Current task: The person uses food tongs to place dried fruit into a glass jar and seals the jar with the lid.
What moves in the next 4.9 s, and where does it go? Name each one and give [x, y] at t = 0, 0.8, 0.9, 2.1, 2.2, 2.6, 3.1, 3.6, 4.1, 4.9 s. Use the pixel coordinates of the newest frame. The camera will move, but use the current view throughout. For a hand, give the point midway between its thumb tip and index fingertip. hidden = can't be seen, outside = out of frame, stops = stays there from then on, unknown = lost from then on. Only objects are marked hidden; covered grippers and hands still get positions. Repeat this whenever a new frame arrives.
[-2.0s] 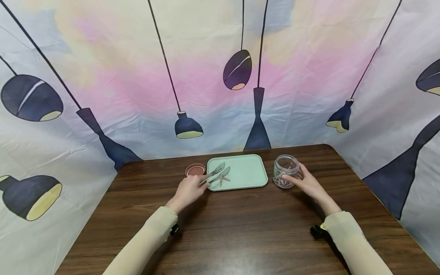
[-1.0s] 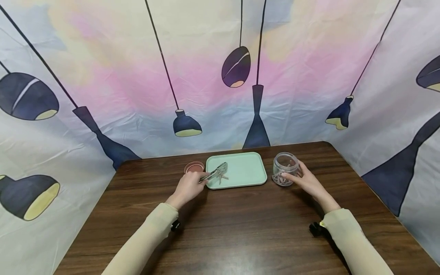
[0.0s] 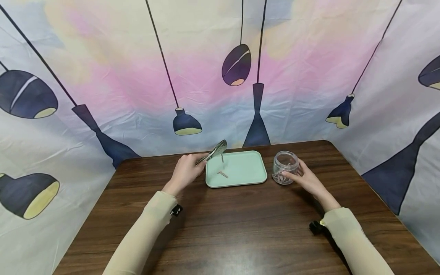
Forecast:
metal food tongs: [210, 156] [231, 142] [235, 141] [273, 150] [273, 152] [273, 153] [270, 152] [262, 148] [239, 147] [207, 164]
dried fruit strip: [223, 157] [246, 143] [249, 142] [284, 156] [283, 159] [282, 160] hidden hidden hidden hidden
left hand: [202, 158] [225, 144] [227, 143] [265, 153] [265, 155] [265, 156] [263, 156] [254, 152] [233, 150] [201, 165]

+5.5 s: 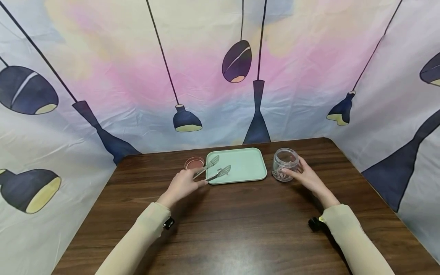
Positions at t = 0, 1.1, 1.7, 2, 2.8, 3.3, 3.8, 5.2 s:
metal food tongs: [206, 174] [208, 179] [211, 177] [211, 178] [218, 154] [237, 148] [261, 147] [267, 151]
dried fruit strip: [224, 173] [224, 173] [229, 169] [229, 169] [238, 143] [258, 139] [284, 139] [294, 149]
left hand: [200, 175] [202, 180] [203, 182] [203, 181] [210, 158] [228, 152] [252, 151] [259, 155]

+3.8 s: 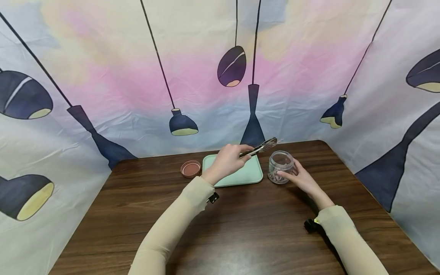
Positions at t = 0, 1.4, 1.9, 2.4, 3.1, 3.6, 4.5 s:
dried fruit strip: [278, 141] [289, 152] [288, 151] [283, 155] [284, 150] [281, 154] hidden

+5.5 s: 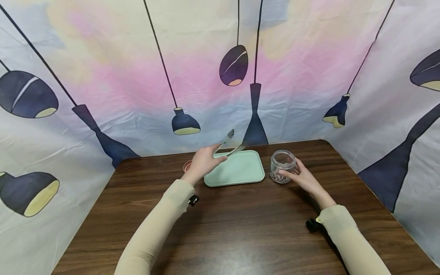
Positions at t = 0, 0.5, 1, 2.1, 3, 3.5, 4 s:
metal food tongs: [226, 148] [169, 154] [143, 167] [145, 174] [132, 182] stops
left hand: [219, 150] [164, 154] [141, 167] [142, 178] [158, 163] [181, 163] [188, 167]

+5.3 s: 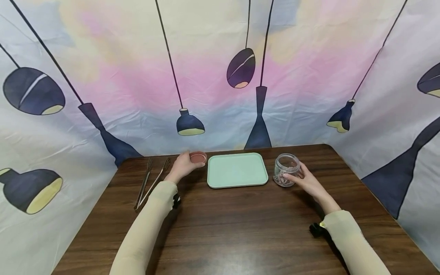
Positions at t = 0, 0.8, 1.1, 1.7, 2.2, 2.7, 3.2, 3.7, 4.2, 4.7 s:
reddish-brown jar lid: [197, 158] [250, 152] [263, 154] [267, 157] [269, 155] [279, 149] [292, 151] [297, 154] [294, 159] [290, 160]
left hand: [193, 159] [245, 149] [257, 152] [262, 156] [267, 152] [279, 147] [293, 151] [299, 155] [298, 159] [289, 158]

